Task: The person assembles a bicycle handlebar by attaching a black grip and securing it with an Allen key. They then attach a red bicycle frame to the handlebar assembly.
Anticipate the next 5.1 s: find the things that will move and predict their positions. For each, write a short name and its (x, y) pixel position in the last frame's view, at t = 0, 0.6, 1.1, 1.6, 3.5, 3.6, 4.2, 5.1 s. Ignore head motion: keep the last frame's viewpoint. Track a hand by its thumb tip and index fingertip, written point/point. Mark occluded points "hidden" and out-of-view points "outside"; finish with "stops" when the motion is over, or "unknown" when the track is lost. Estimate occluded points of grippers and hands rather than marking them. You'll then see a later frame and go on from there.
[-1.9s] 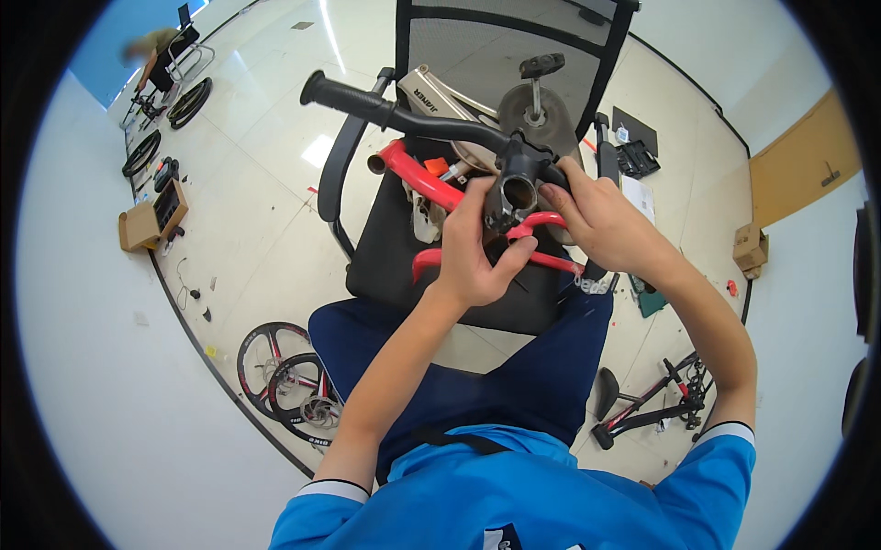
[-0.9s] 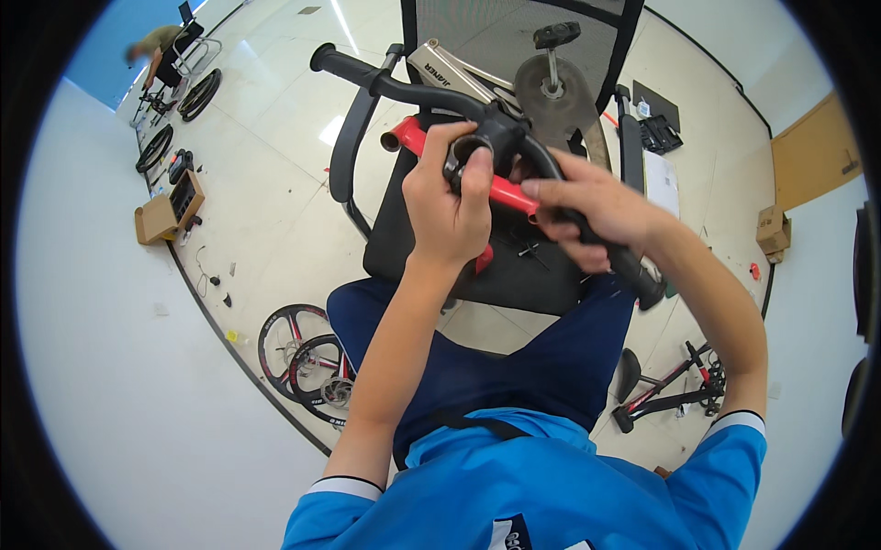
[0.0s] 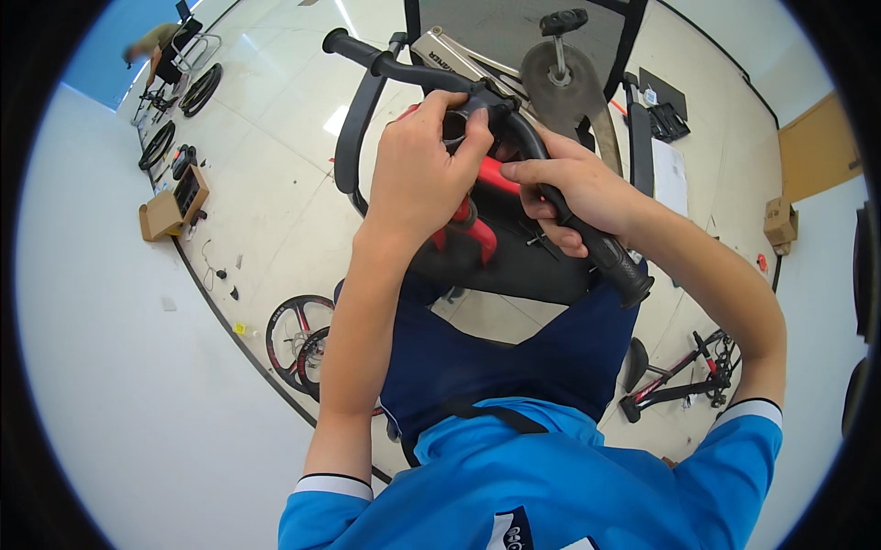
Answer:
black bicycle handlebar: (490, 103) (503, 146) (514, 200) (492, 192) (446, 239) (448, 240) (521, 199) (560, 203)
red bicycle fork with rusty steerer tube: (464, 210) (463, 215) (482, 208) (464, 218) (414, 282) (415, 285) (493, 237) (512, 250)
left hand: (487, 119)/(467, 110) (499, 164)/(471, 143) (507, 213)/(478, 188) (490, 218)/(453, 194) (433, 263)/(421, 251) (437, 262)/(423, 251) (525, 249)/(495, 215) (524, 262)/(511, 233)
right hand: (506, 171)/(505, 160) (508, 226)/(513, 199) (519, 246)/(512, 208) (512, 221)/(502, 215) (550, 256)/(553, 255) (547, 254)/(549, 252) (510, 198)/(512, 221) (550, 203)/(566, 229)

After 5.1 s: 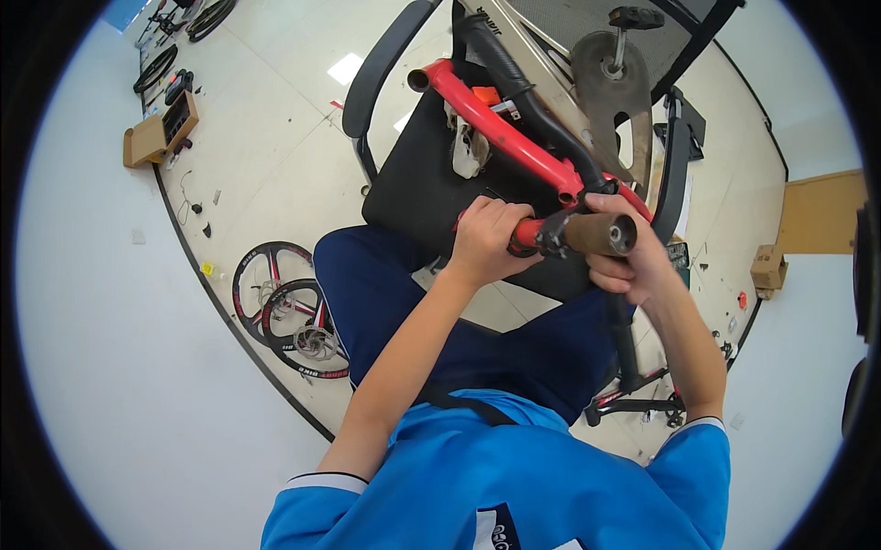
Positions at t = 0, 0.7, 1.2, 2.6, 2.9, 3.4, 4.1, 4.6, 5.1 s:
black bicycle handlebar: (603, 199) (654, 255) (663, 283) (480, 181) stops
red bicycle fork with rusty steerer tube: (527, 234) (553, 268) (534, 276) (354, 327) (354, 332) (351, 325) (325, 240) (291, 297) (339, 259)
red bicycle frame: (516, 144) (516, 144) (516, 144) (516, 144) (512, 135) (546, 107) (558, 187) (707, 109) (736, 170)
left hand: (535, 249)/(532, 215) (546, 279)/(553, 251) (523, 280)/(532, 258) (366, 345)/(360, 329) (368, 350)/(360, 333) (364, 341)/(356, 327) (345, 258)/(338, 251) (318, 305)/(311, 295) (361, 273)/(354, 266)
right hand: (594, 197)/(602, 228) (647, 284)/(629, 258) (666, 301)/(631, 290) (470, 190)/(494, 177) (487, 142)/(511, 125) (541, 137)/(542, 117) (554, 225)/(544, 180) (681, 150)/(621, 79) (739, 134)/(702, 95)

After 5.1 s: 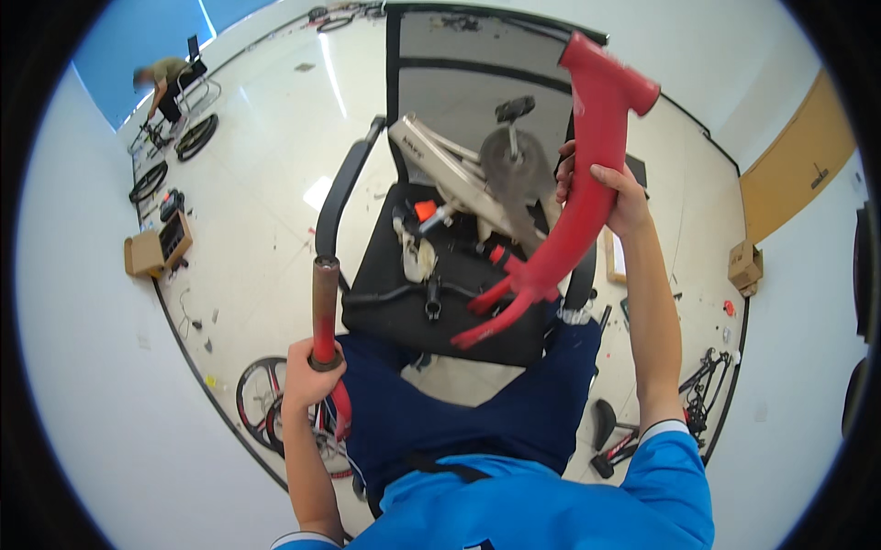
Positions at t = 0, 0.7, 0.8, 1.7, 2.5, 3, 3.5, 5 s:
red bicycle fork with rusty steerer tube: (325, 352) (346, 277) (336, 291) (314, 367) (279, 370) (306, 386) (306, 400) (331, 391)
red bicycle frame: (592, 199) (598, 224) (596, 221) (429, 242) (351, 293) (344, 345) (392, 347) (389, 355)
left hand: (342, 362)/(336, 357) (362, 295)/(355, 281) (354, 301)/(346, 289) (334, 380)/(325, 371) (293, 383)/(284, 348) (332, 381)/(308, 318) (338, 424)/(330, 387) (348, 390)/(326, 371)
right hand: (593, 170)/(564, 153) (592, 228)/(561, 186) (588, 215)/(557, 171) (396, 237)/(443, 175) (343, 298)/(353, 246) (348, 367)/(331, 321) (310, 401)/(295, 362) (428, 305)/(451, 274)

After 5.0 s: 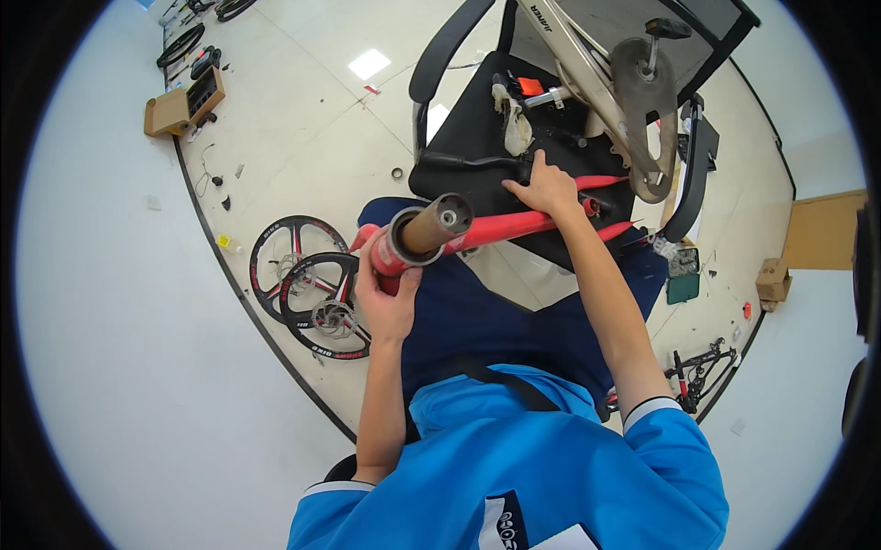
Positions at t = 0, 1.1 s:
black bicycle handlebar: (527, 166) (555, 137)
red bicycle fork with rusty steerer tube: (392, 261) (436, 260)
red bicycle frame: (493, 228) (509, 251)
left hand: (417, 262)/(388, 234) (466, 279)/(448, 241)
right hand: (510, 186)/(541, 161) (552, 148)/(561, 151)

